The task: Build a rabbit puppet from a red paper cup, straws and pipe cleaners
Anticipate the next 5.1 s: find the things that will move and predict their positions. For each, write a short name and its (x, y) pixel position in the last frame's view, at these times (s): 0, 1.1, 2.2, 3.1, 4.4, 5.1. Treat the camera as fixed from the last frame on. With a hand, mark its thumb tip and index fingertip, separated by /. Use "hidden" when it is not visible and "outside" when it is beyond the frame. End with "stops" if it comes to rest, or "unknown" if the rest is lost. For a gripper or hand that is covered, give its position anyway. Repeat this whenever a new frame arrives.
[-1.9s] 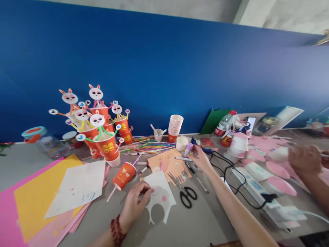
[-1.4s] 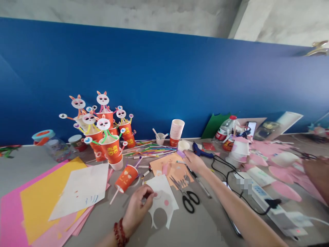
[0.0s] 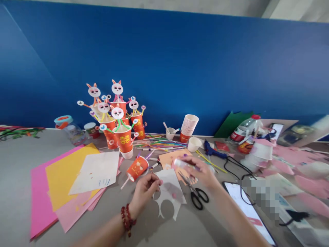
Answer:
white glue stick: (183, 164) (173, 184) stops
left hand: (161, 180)/(160, 185) (156, 186)/(164, 177) (160, 195)/(166, 177) stops
right hand: (185, 165)/(182, 161) (173, 189)/(171, 179) stops

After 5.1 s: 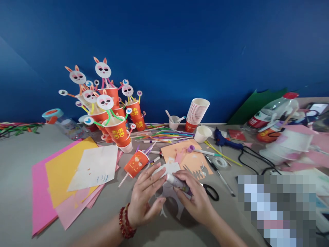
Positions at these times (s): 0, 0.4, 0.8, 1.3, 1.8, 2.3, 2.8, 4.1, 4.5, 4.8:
white glue stick: (177, 183) (178, 180) (177, 183) (177, 183) (176, 183) (177, 183) (191, 180) (180, 197) stops
left hand: (162, 197)/(168, 178) (159, 189)/(163, 176) (161, 184)/(164, 182) (160, 183)/(164, 183) (160, 184)/(163, 182) (159, 181)/(161, 181) (161, 179)/(165, 181) (165, 178)/(166, 182) stops
right hand: (177, 187)/(174, 178) (177, 183)/(174, 176) (175, 186)/(172, 179) (175, 187)/(172, 179) (176, 188)/(172, 179) (176, 187)/(172, 179) (183, 181)/(189, 183) (182, 198)/(172, 190) stops

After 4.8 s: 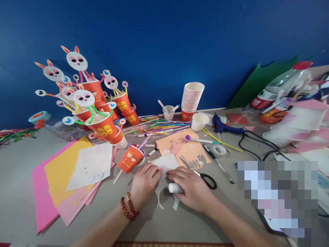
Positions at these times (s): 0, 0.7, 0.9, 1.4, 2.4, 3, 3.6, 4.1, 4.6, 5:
white glue stick: (175, 189) (176, 188) (175, 188) (189, 173) (186, 172) (186, 172) (174, 174) (175, 173) (171, 181) (173, 181)
small pink paper circle: (173, 186) (173, 186) (173, 186) (173, 186) hidden (171, 176) (160, 176) (161, 174) (161, 177) (166, 177)
left hand: (160, 172)/(161, 175) (156, 179)/(165, 171) (156, 179)/(165, 170) (158, 178)/(165, 172) (171, 184)/(174, 184) (168, 180)/(170, 182) (160, 175)/(158, 174) (160, 173)/(160, 175) (157, 181)/(165, 179) (156, 188)/(169, 179)
right hand: (177, 189)/(167, 182) (176, 188)/(167, 182) (176, 188)/(167, 182) (182, 173)/(177, 170) (180, 173)/(177, 172) (181, 173)/(178, 172) (165, 176)/(165, 177) (166, 175)/(168, 178) (164, 183)/(165, 185) (165, 184)/(164, 184)

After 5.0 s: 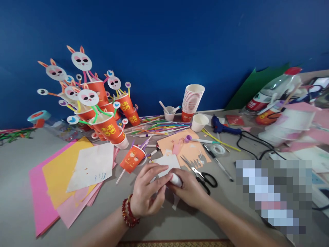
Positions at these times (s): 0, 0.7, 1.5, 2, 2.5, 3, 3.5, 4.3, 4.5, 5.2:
left hand: (160, 186)/(174, 177) (161, 187)/(174, 177) (164, 191)/(176, 178) (164, 191)/(176, 178) (164, 190)/(176, 177) (164, 192)/(175, 176) (164, 192)/(175, 177) (164, 187)/(174, 176) stops

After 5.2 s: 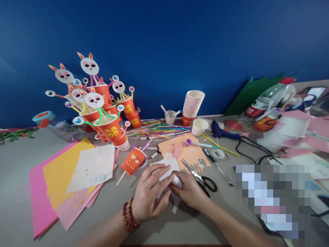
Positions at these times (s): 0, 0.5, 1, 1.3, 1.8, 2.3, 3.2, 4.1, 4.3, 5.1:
white glue stick: (176, 180) (177, 180) (176, 181) (176, 181) (178, 175) (181, 175) (179, 174) (181, 171) (180, 169) (171, 165)
small pink paper circle: hidden hidden (171, 179) (169, 180) (164, 174) (164, 173) (168, 171) hidden hidden hidden
left hand: (165, 191)/(175, 178) (165, 192)/(175, 179) (166, 184)/(171, 182) (166, 183)/(172, 182) (161, 174)/(163, 177) (161, 174)/(165, 175) (167, 174)/(168, 176) (162, 175)/(165, 167) (164, 180)/(165, 166) (165, 180)/(165, 173)
right hand: (168, 183)/(171, 186) (170, 183)/(171, 185) (170, 185)/(172, 187) (168, 184)/(172, 187) (171, 178)/(173, 182) (180, 178)/(175, 177) (179, 179)/(170, 172) (178, 174)/(172, 173) (177, 171)/(174, 171) (171, 170)/(170, 169)

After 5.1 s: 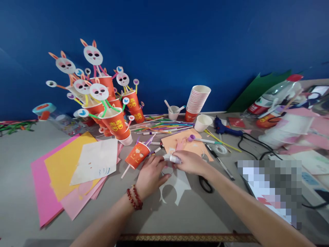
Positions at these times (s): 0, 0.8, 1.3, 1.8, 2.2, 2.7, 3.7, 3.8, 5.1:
left hand: (169, 174)/(169, 167) (170, 174)/(168, 165) (170, 175)/(168, 164) (170, 175)/(168, 164) (170, 175)/(168, 164) (171, 175)/(168, 164) (165, 182)/(168, 167) stops

